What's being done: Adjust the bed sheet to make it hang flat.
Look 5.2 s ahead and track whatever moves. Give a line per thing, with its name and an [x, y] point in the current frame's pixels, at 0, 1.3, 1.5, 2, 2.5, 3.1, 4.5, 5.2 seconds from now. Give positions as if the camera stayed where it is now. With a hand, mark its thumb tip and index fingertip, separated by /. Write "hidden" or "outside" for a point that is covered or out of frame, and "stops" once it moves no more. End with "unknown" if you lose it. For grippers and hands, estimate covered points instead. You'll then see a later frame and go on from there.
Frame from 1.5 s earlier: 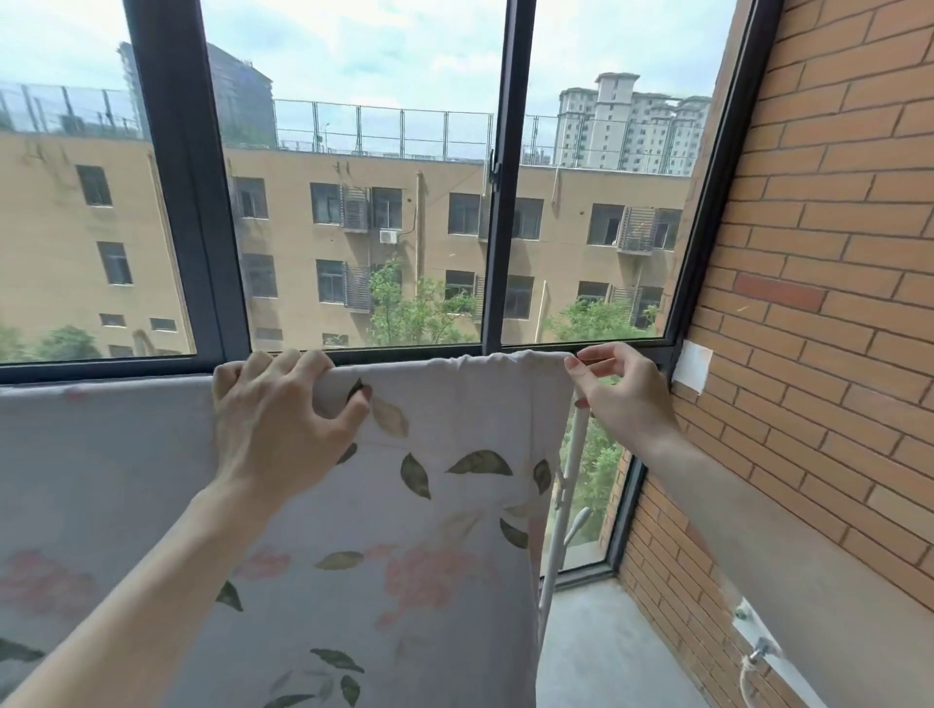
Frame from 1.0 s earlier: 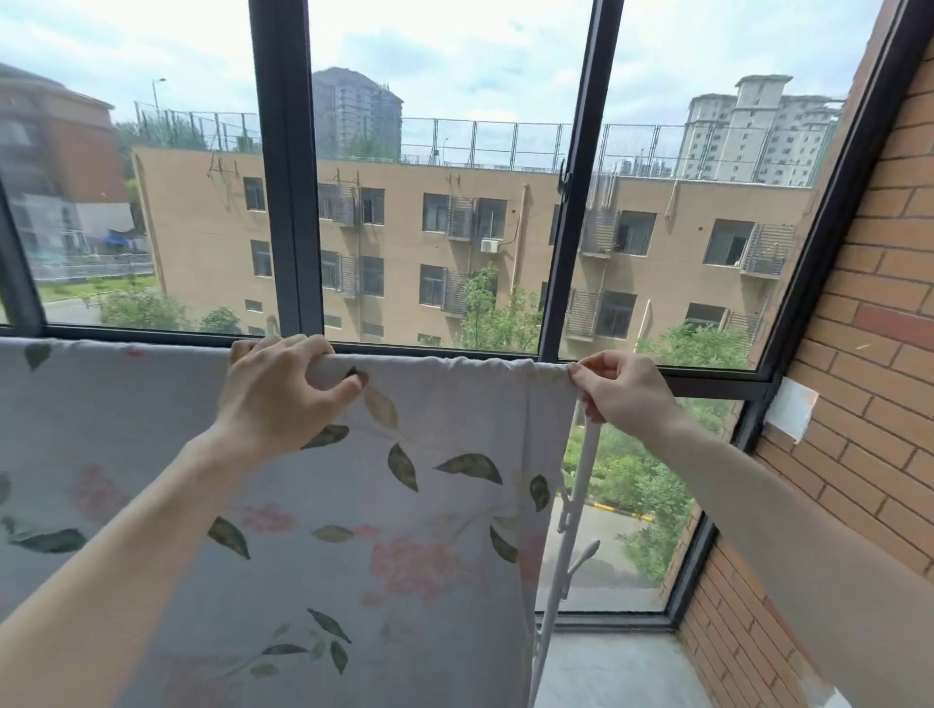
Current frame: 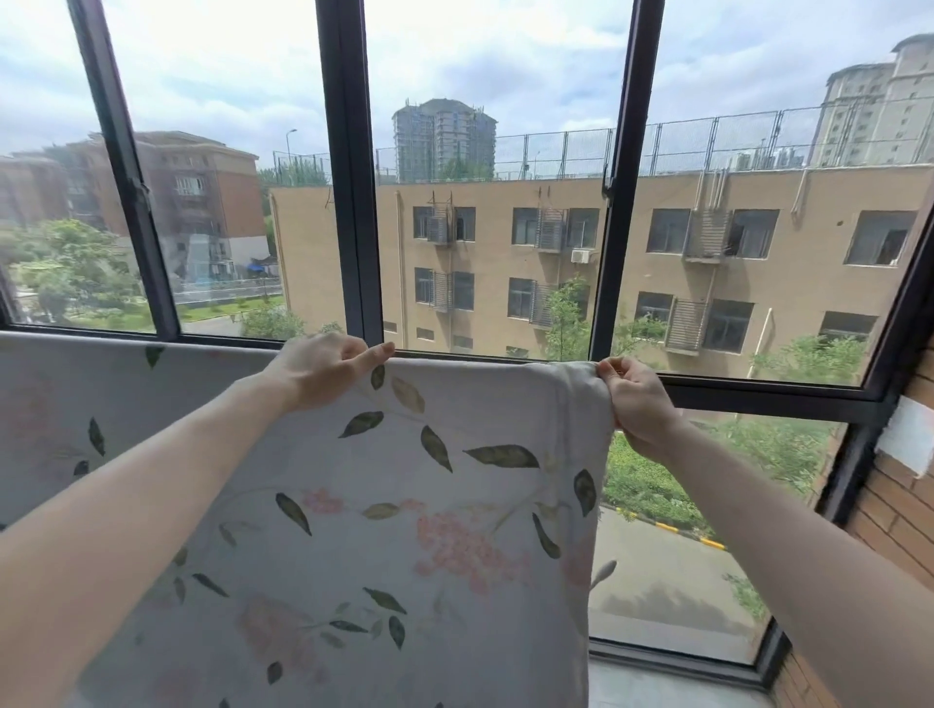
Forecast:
white floral bed sheet: [292, 533] [301, 545] [312, 547] [330, 545] [324, 547] [301, 565] [18, 456] [18, 456]
left hand: [391, 343]/[353, 379] [410, 340]/[375, 381] [418, 346]/[382, 379] [430, 347]/[380, 390] [435, 345]/[386, 391] [429, 350]/[389, 386] outside outside
right hand: [600, 364]/[591, 375] [618, 389]/[602, 412] [599, 404]/[603, 417] [628, 386]/[630, 399] [603, 388]/[606, 391] [544, 412]/[550, 371] outside outside

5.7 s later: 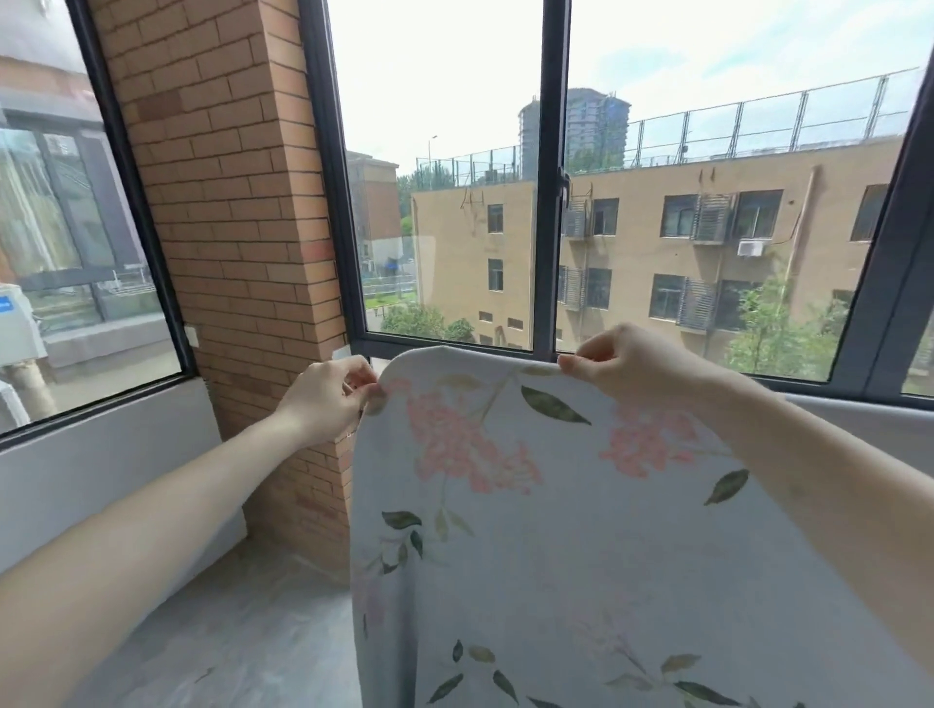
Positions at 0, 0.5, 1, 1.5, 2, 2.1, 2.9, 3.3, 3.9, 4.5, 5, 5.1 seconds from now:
white floral bed sheet: [628, 540] [628, 547] [644, 553] [622, 551] [627, 547] [635, 555] [658, 618] [642, 633] [625, 624] [618, 614] [642, 614] [645, 623]
left hand: [379, 385]/[374, 390] [389, 307]/[397, 312] [414, 377]/[414, 381] [365, 431]/[380, 442] [369, 351]/[374, 368] [359, 317]/[364, 335] [454, 351]/[443, 374] [363, 426]/[379, 431] [358, 399]/[360, 418] [352, 427]/[364, 439] [377, 453]/[378, 407] [377, 458]/[377, 408]
right hand: [560, 354]/[590, 389] [565, 363]/[578, 394] [607, 355]/[616, 380] [564, 360]/[586, 394] [562, 355]/[574, 393] [568, 355]/[583, 393] [550, 399]/[570, 377] [550, 395]/[587, 393] [547, 389]/[579, 396] [547, 392]/[580, 395] [546, 394]/[573, 385] [550, 402]/[570, 375]

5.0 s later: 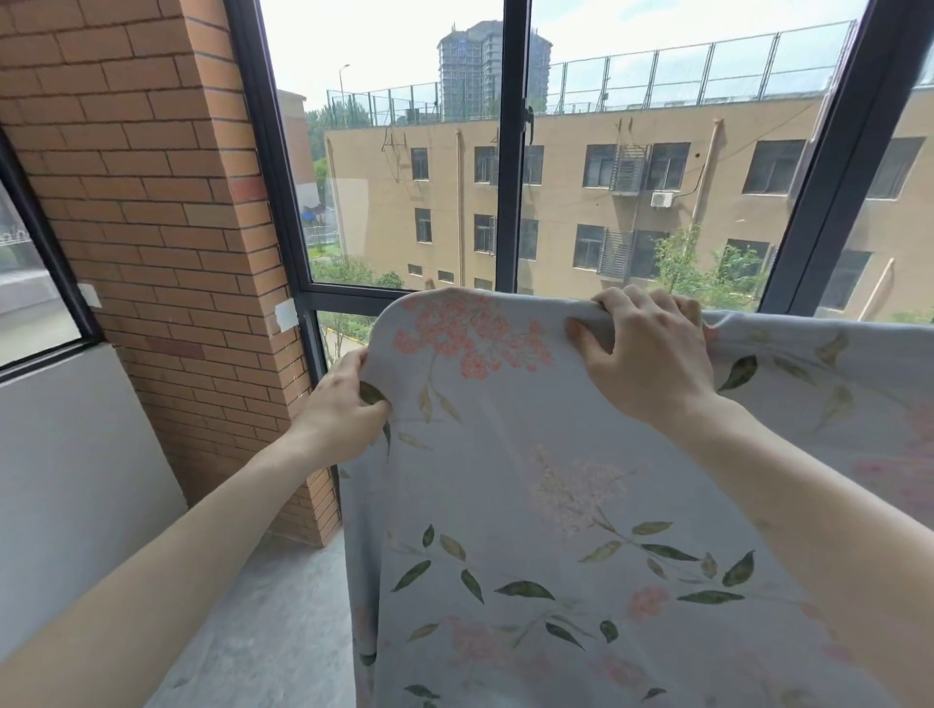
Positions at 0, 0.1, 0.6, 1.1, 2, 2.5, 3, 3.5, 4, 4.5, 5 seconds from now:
white floral bed sheet: [642, 518] [646, 526] [697, 487] [697, 487] [697, 487] [697, 487] [697, 487] outside outside outside outside
left hand: [384, 398]/[376, 350] [385, 403]/[376, 352] [441, 542]/[452, 502] outside outside outside outside outside outside outside outside
right hand: [575, 322]/[594, 313] [581, 329]/[594, 302] [611, 549]/[607, 496] outside outside outside outside outside outside outside outside

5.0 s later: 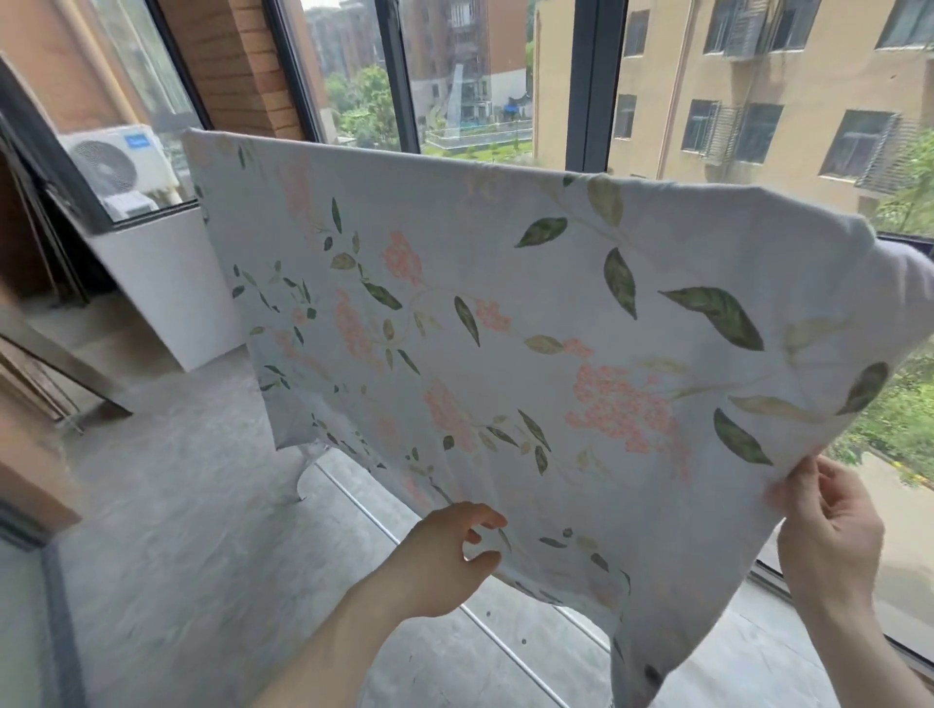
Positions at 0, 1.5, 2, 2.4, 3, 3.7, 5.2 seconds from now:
white floral bed sheet: [452, 365] [658, 372] [669, 383] [683, 387] [656, 302] [510, 393] [415, 530]
left hand: [499, 546]/[510, 518] [807, 175]/[758, 234] [798, 188]/[780, 237] [878, 222]/[849, 251] [838, 450]/[809, 443] [713, 516]/[706, 526] [668, 518]/[682, 532]
right hand: [817, 454]/[789, 458] [829, 266]/[841, 241] [814, 305]/[825, 286] [823, 329]/[823, 321] [765, 418]/[749, 418] [683, 496]/[657, 494] [575, 468]/[568, 473]

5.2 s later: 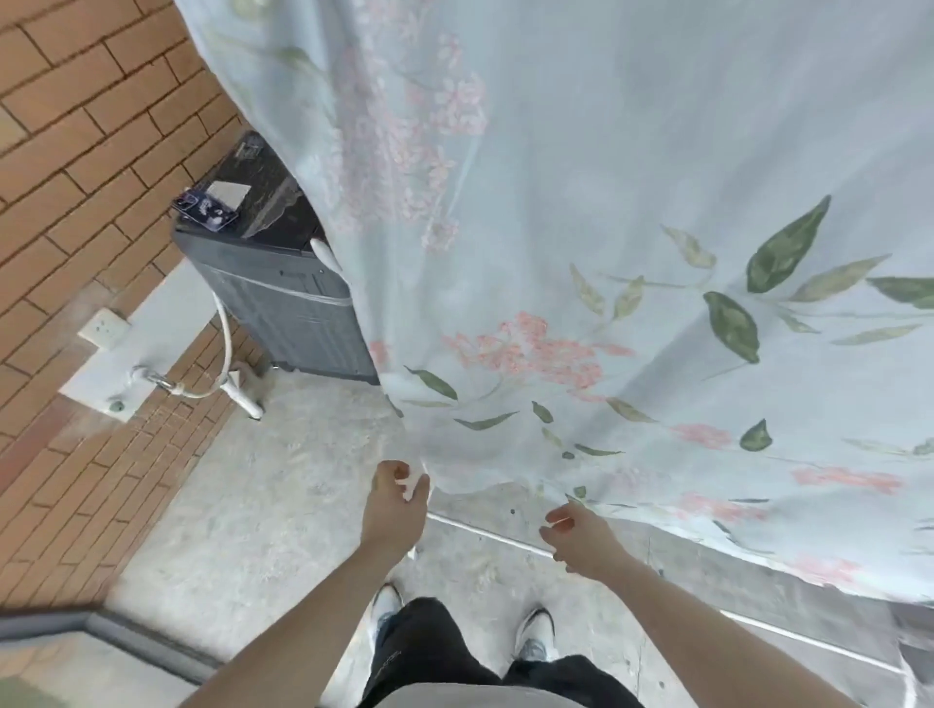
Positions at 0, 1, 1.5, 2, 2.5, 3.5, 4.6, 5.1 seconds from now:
white floral bed sheet: [657, 277] [657, 277] [546, 385] [522, 393] [502, 395] [513, 418] [621, 341] [621, 341]
left hand: [424, 475]/[408, 469] [490, 530]/[473, 533] [490, 491]/[485, 488] [456, 501]/[462, 510] [449, 485]/[452, 496] [460, 508]/[455, 517] [578, 588]/[567, 586] [733, 609]/[716, 610]
right hand: [543, 534]/[549, 527] [543, 521]/[550, 525] [558, 514]/[567, 518] [532, 501]/[534, 512] [518, 499]/[515, 513] [525, 528]/[521, 539] [656, 605]/[649, 580] [797, 615]/[788, 593]

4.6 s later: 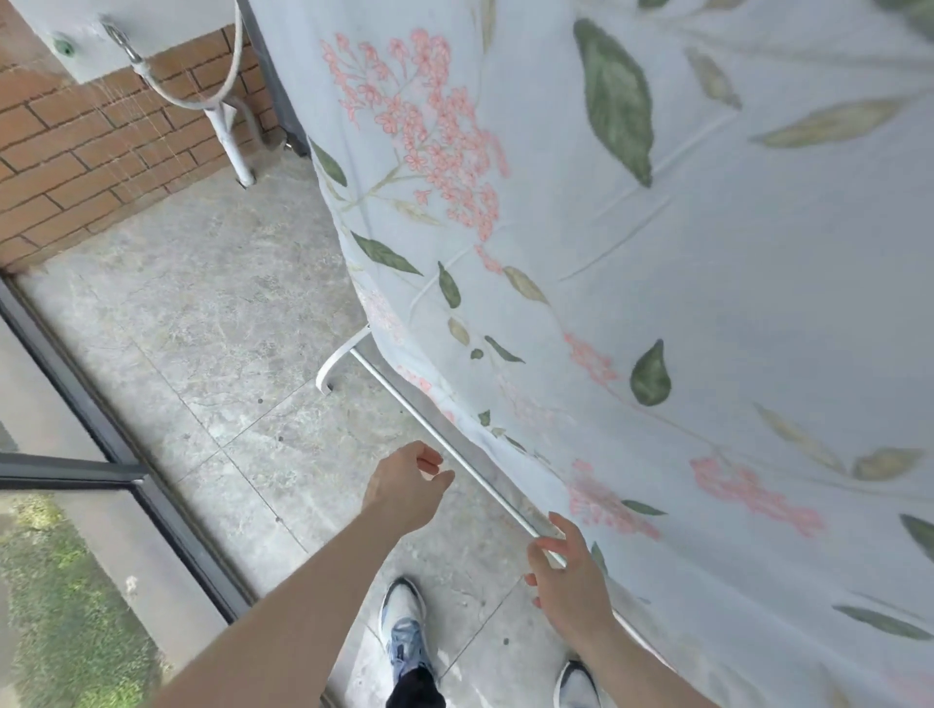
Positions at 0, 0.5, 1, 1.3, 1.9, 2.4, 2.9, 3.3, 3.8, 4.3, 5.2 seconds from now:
white floral bed sheet: [671, 292] [671, 292] [671, 292] [671, 292] [671, 292] outside outside outside [842, 544] outside [907, 620]
left hand: [448, 468]/[438, 461] [631, 610]/[608, 599] outside outside outside outside/[861, 705] outside outside outside outside outside
right hand: [532, 543]/[544, 514] [713, 668]/[718, 639] outside outside outside outside outside outside [824, 697]/[801, 688] outside outside

